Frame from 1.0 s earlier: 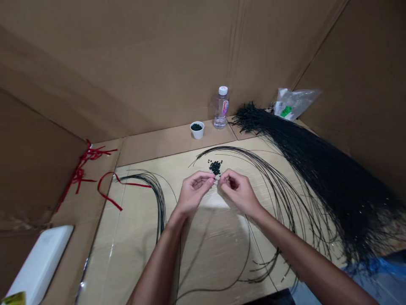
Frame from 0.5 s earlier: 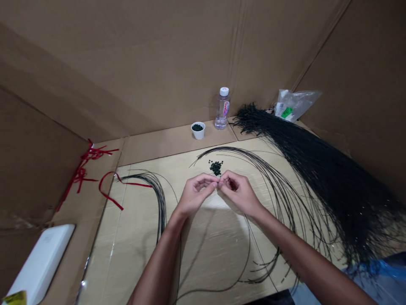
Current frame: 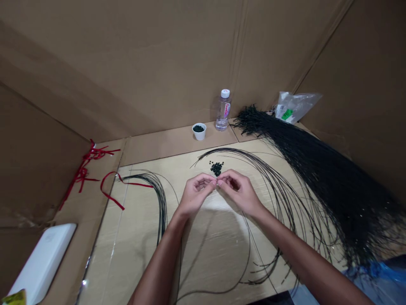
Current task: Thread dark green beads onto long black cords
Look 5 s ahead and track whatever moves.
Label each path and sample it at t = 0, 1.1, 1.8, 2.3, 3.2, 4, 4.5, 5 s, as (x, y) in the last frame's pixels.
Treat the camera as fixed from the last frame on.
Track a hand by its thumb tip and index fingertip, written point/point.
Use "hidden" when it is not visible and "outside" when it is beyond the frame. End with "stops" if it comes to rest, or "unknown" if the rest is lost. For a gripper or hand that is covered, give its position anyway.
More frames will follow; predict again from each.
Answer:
left hand: (218, 182)/(217, 182) (227, 189)/(232, 181) (219, 179)/(218, 179) (217, 179)/(217, 175) (217, 180)/(217, 176) stops
right hand: (219, 182)/(218, 183) (234, 172)/(234, 175) (226, 179)/(226, 182) (222, 182)/(223, 185) stops

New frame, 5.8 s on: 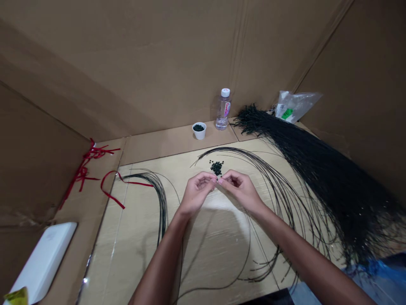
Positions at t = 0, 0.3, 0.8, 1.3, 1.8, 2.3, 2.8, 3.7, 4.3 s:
small dark green beads: hidden (235, 200) (238, 196) (242, 191) (241, 199) hidden hidden hidden hidden
left hand: (219, 180)/(217, 180) (217, 177)/(216, 179) (217, 176)/(216, 177) (221, 181)/(226, 181) (216, 178)/(212, 176) stops
right hand: (218, 180)/(221, 184) (221, 182)/(222, 185) (221, 181)/(221, 185) (231, 172)/(232, 176) (225, 180)/(226, 184) (223, 182)/(223, 186) (223, 182)/(224, 187) (224, 185)/(223, 188) (224, 186)/(224, 188)

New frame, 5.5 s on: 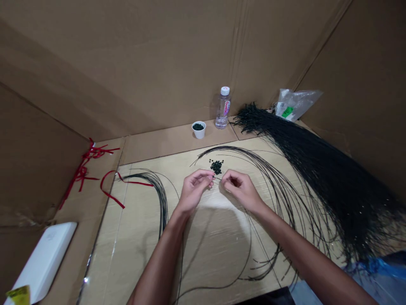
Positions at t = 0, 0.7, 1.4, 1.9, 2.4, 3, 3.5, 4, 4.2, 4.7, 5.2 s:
left hand: (215, 177)/(215, 175) (218, 179)/(217, 178) (218, 179)/(217, 178) (218, 179)/(218, 178) (221, 183)/(221, 180) (219, 179)/(217, 180) (218, 178)/(216, 177) (218, 179)/(217, 179) (220, 181)/(219, 179) (219, 182)/(223, 178) (217, 179)/(218, 178)

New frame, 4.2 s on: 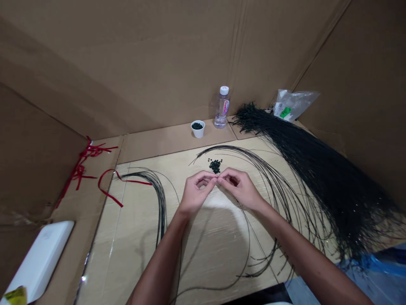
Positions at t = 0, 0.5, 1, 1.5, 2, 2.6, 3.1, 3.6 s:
long black cord: (248, 254) (246, 252) (244, 252) (246, 253) (247, 252) (247, 253) (235, 250) (228, 251)
left hand: (219, 180)/(218, 178) (218, 180)/(221, 177) (216, 178)/(217, 177) (217, 180)/(220, 176) (217, 181)/(218, 181) (218, 181)/(220, 183) (202, 174)/(204, 175) (192, 171)/(194, 172)
right hand: (217, 179)/(218, 183) (220, 178)/(220, 184) (220, 176)/(220, 182) (220, 177)/(220, 183) (220, 179)/(218, 184) (220, 179)/(218, 187) (217, 185)/(221, 192) (215, 194)/(218, 204)

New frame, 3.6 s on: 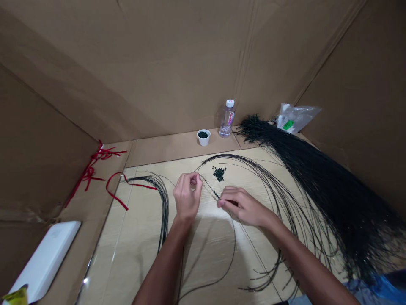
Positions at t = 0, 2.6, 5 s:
long black cord: (232, 261) hidden (179, 225)

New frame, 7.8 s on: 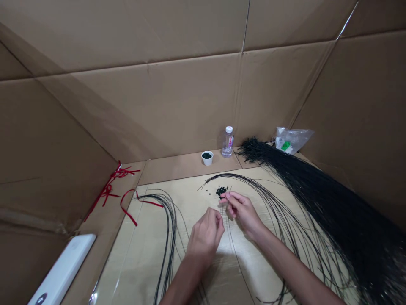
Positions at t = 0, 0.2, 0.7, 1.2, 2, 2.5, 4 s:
long black cord: (236, 258) (235, 259) (228, 259) (229, 268) (229, 272) (230, 272) (231, 267)
left hand: (219, 220)/(221, 223) (221, 224)/(224, 227) (215, 195)/(214, 197) (219, 206)/(219, 207) (218, 206)/(218, 207) (208, 202)/(209, 201) (213, 197)/(214, 201)
right hand: (226, 193)/(221, 197) (224, 195)/(220, 199) (218, 203)/(221, 216) (219, 209)/(222, 220) (216, 208)/(216, 216) (217, 209)/(217, 215) (223, 209)/(221, 212)

